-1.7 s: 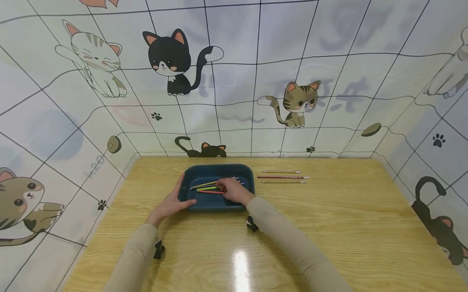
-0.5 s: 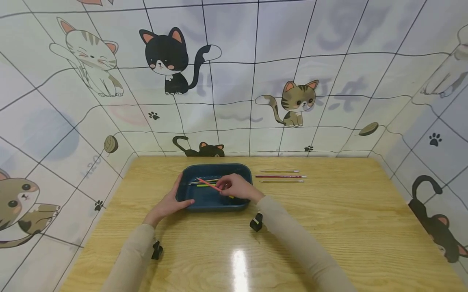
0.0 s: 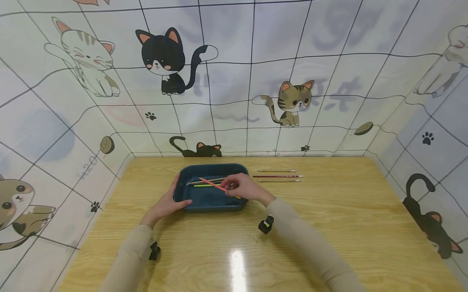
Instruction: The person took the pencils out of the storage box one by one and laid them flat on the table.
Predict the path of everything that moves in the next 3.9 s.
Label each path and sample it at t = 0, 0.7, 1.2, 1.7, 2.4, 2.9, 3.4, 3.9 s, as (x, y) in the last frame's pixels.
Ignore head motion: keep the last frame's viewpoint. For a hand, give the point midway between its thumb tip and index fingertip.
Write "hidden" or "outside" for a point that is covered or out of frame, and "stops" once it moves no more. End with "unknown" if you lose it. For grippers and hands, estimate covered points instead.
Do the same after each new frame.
orange-pink pencil: (220, 188) (245, 189) (262, 188) (273, 187) (280, 186) stops
right hand: (226, 191) (251, 193) (269, 190) (280, 188) (289, 187) stops

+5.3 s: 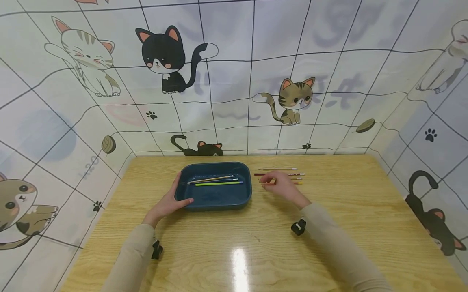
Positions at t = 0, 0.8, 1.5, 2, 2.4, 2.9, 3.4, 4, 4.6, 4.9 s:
right hand: (265, 184) (251, 180) (239, 178) (230, 181) (225, 182) (223, 183) (220, 187) stops

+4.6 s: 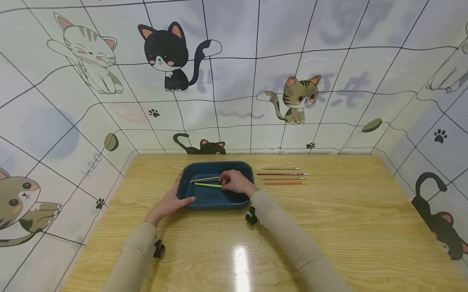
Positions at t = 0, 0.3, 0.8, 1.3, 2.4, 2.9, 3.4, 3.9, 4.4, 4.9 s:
neon green pencil: (219, 187) (219, 187) (220, 183) (228, 178) (275, 178) (286, 184) (288, 188) stops
right hand: (222, 186) (222, 188) (226, 184) (238, 180) (285, 179) (295, 184) (296, 187) (295, 188) (294, 189) (301, 182)

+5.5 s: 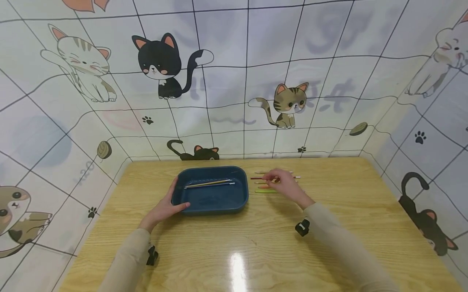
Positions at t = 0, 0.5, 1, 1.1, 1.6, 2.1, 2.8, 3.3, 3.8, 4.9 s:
right hand: (268, 181) (248, 182) (235, 182) (234, 182) (224, 183) (219, 183) (219, 188) (219, 191) (216, 193) (217, 185)

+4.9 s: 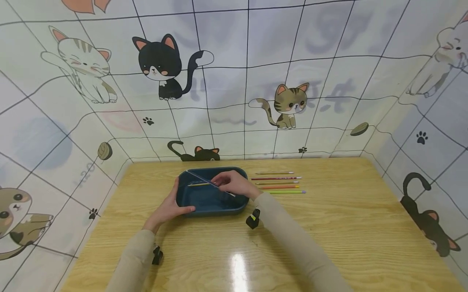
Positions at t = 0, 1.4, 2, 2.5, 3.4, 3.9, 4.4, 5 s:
dark blue pencil: (211, 183) (246, 189) (264, 190) (277, 192) (278, 197) stops
right hand: (218, 186) (259, 192) (279, 192) (290, 193) stops

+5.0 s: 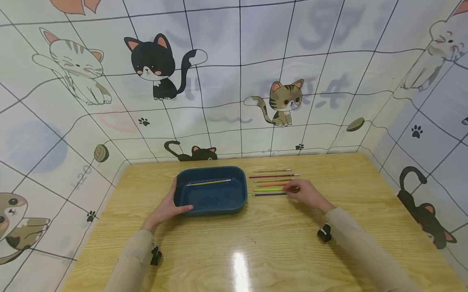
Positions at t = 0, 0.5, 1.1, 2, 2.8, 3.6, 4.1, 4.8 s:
right hand: (288, 193) (279, 192) (260, 190) (229, 191) (212, 200) (211, 206) (211, 208) (215, 209)

